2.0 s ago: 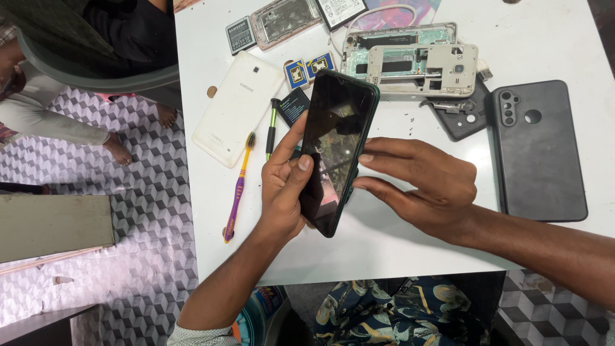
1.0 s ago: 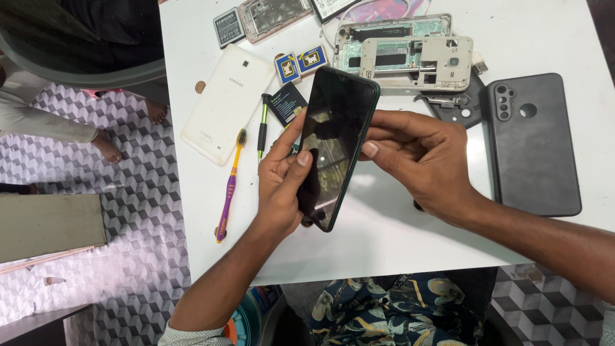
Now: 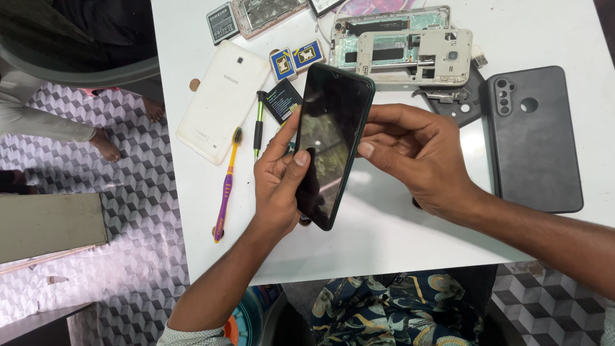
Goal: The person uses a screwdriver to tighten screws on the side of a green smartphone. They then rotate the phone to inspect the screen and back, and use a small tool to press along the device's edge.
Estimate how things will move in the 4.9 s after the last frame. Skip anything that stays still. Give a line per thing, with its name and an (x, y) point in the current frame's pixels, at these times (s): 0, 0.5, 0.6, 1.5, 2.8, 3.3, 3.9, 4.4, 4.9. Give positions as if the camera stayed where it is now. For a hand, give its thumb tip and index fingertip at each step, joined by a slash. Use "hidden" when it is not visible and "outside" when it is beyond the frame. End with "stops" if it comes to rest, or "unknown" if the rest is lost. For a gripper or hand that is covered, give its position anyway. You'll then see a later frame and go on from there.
green smartphone with black screen: (332, 144) (332, 144) (332, 145) (332, 145) (357, 156) (357, 147) (348, 153) (365, 157) (370, 189)
left hand: (307, 153)/(298, 111) (306, 153)/(298, 111) (306, 154)/(298, 110) (306, 156)/(299, 115) (295, 155)/(317, 138) (305, 169)/(312, 140) (304, 185)/(297, 165) (338, 205)/(333, 197) (374, 257)/(359, 211)
right hand: (366, 149)/(357, 115) (367, 149)/(357, 116) (366, 150)/(356, 116) (366, 150)/(355, 117) (349, 207)/(336, 123) (352, 213)/(331, 108) (380, 191)/(345, 112) (438, 96)/(383, 75) (377, 144)/(381, 127)

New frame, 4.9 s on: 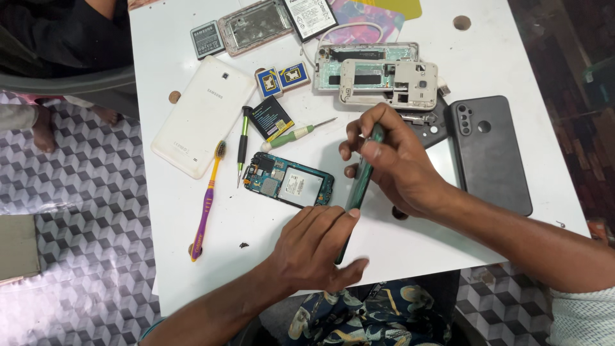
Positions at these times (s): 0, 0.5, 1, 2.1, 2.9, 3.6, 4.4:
green smartphone with black screen: (359, 190) (354, 194) (350, 198) stops
left hand: (364, 254)/(351, 211) (360, 262)/(350, 202) (358, 256)/(348, 193) (353, 248)/(345, 199) (345, 243)/(343, 193) stops
right hand: (368, 149)/(366, 136) (359, 155)/(360, 145) (356, 161)/(357, 150) (356, 165)/(356, 155) (356, 162)/(355, 154) (355, 163)/(354, 155) (353, 169)/(355, 156)

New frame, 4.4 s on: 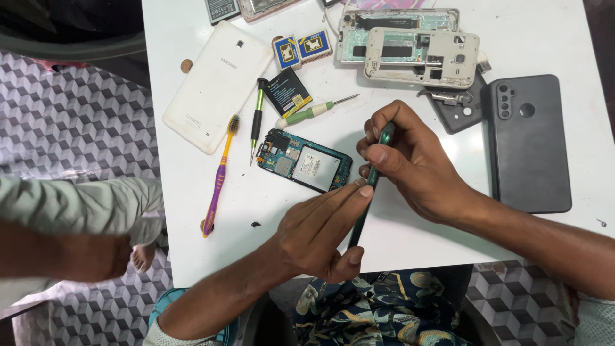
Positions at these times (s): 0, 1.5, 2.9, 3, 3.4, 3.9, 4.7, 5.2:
left hand: (359, 238)/(361, 185) (353, 231)/(356, 183) (361, 229)/(361, 177) (362, 228)/(361, 177) (358, 236)/(358, 183) (356, 226)/(361, 181) stops
right hand: (376, 153)/(377, 139) (374, 143)/(372, 136) (373, 146)/(372, 138) (372, 145)/(371, 138) (378, 139)/(378, 131) (374, 134)/(373, 132) (373, 141)/(372, 134) (370, 142)/(371, 135)

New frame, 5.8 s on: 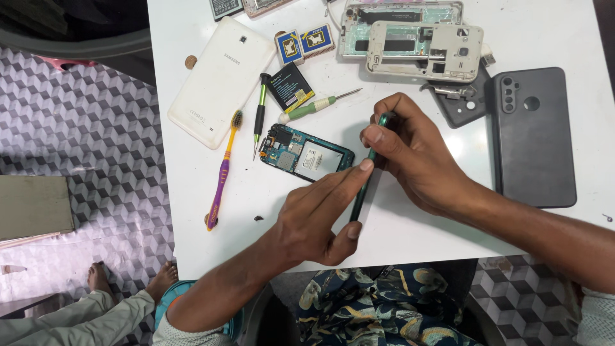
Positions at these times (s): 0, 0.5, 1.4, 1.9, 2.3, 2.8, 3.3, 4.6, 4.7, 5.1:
green smartphone with black screen: (370, 169) (385, 148) (375, 152) (388, 130) (370, 126) (393, 88) (385, 109) (392, 117) (393, 115) (395, 125)
black and green screwdriver: (260, 113) (260, 113) (260, 113) (260, 113) (260, 113) (260, 113) (252, 98) (251, 104) (249, 103) (253, 118)
left hand: (353, 214)/(359, 167) (370, 207)/(363, 155) (378, 205)/(356, 141) (338, 162)/(347, 131) (323, 145)/(347, 122) (228, 114)/(230, 97) (262, 112)/(248, 113) (259, 105)/(261, 96) (258, 104)/(259, 96) (278, 138)/(281, 123)
right hand: (374, 131)/(374, 126) (414, 84)/(406, 87) (398, 100)/(403, 95) (469, 44)/(420, 58) (410, 112)/(349, 85) (443, 51)/(361, 58) (444, 57)/(350, 83) (423, 80)/(358, 79) (425, 75)/(354, 80) (435, 77)/(348, 100)

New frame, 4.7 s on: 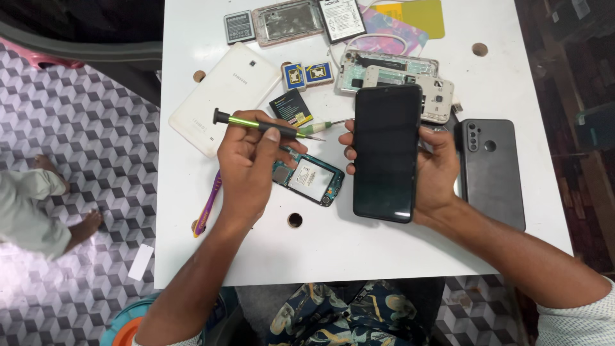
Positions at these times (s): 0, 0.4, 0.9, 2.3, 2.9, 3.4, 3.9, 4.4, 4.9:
green smartphone with black screen: (386, 154) (387, 162) (386, 183) (379, 188) (377, 188) (377, 188) (380, 188) stops
black and green screwdriver: (265, 128) (269, 141) (299, 154) (306, 153) (304, 154) (307, 156) (311, 159) stops
left hand: (273, 130)/(274, 124) (289, 161)/(297, 148) (333, 178)/(321, 114) (340, 187)/(338, 126) (335, 180)/(340, 124) (336, 171)/(340, 126) (348, 191)/(343, 130) (343, 190)/(342, 127) (332, 178)/(342, 133)
right hand: (416, 126)/(354, 123) (422, 128)/(348, 138) (407, 144)/(353, 160) (406, 149)/(355, 167) (408, 148)/(354, 168) (408, 149)/(355, 170) (408, 150)/(356, 165) (410, 148)/(365, 177) (410, 147)/(363, 175)

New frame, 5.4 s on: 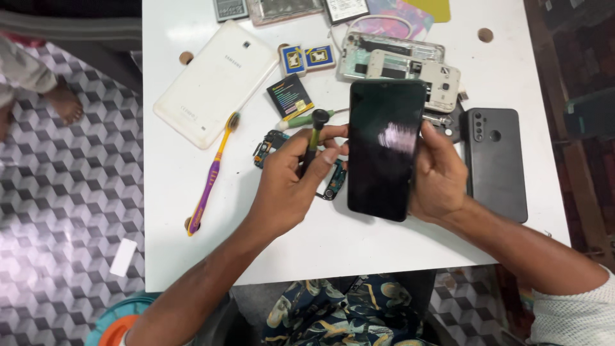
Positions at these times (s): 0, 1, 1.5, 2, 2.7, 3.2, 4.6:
green smartphone with black screen: (384, 149) (398, 171) (386, 157) (423, 113) (437, 111) (414, 138) (410, 135)
black and green screwdriver: (311, 148) (296, 142) (311, 143) (325, 131) (339, 140) (344, 146) (339, 159)
left hand: (334, 153)/(343, 133) (314, 140)/(326, 134) (324, 145)/(339, 134) (330, 133)/(357, 118) (331, 128)/(368, 109) (360, 151)/(366, 135) (362, 191)/(354, 153)
right hand: (428, 119)/(366, 118) (427, 115)/(375, 150) (418, 106)/(363, 119) (440, 45)/(399, 73) (445, 44)/(415, 71) (479, 102)/(403, 98) (438, 116)/(395, 109)

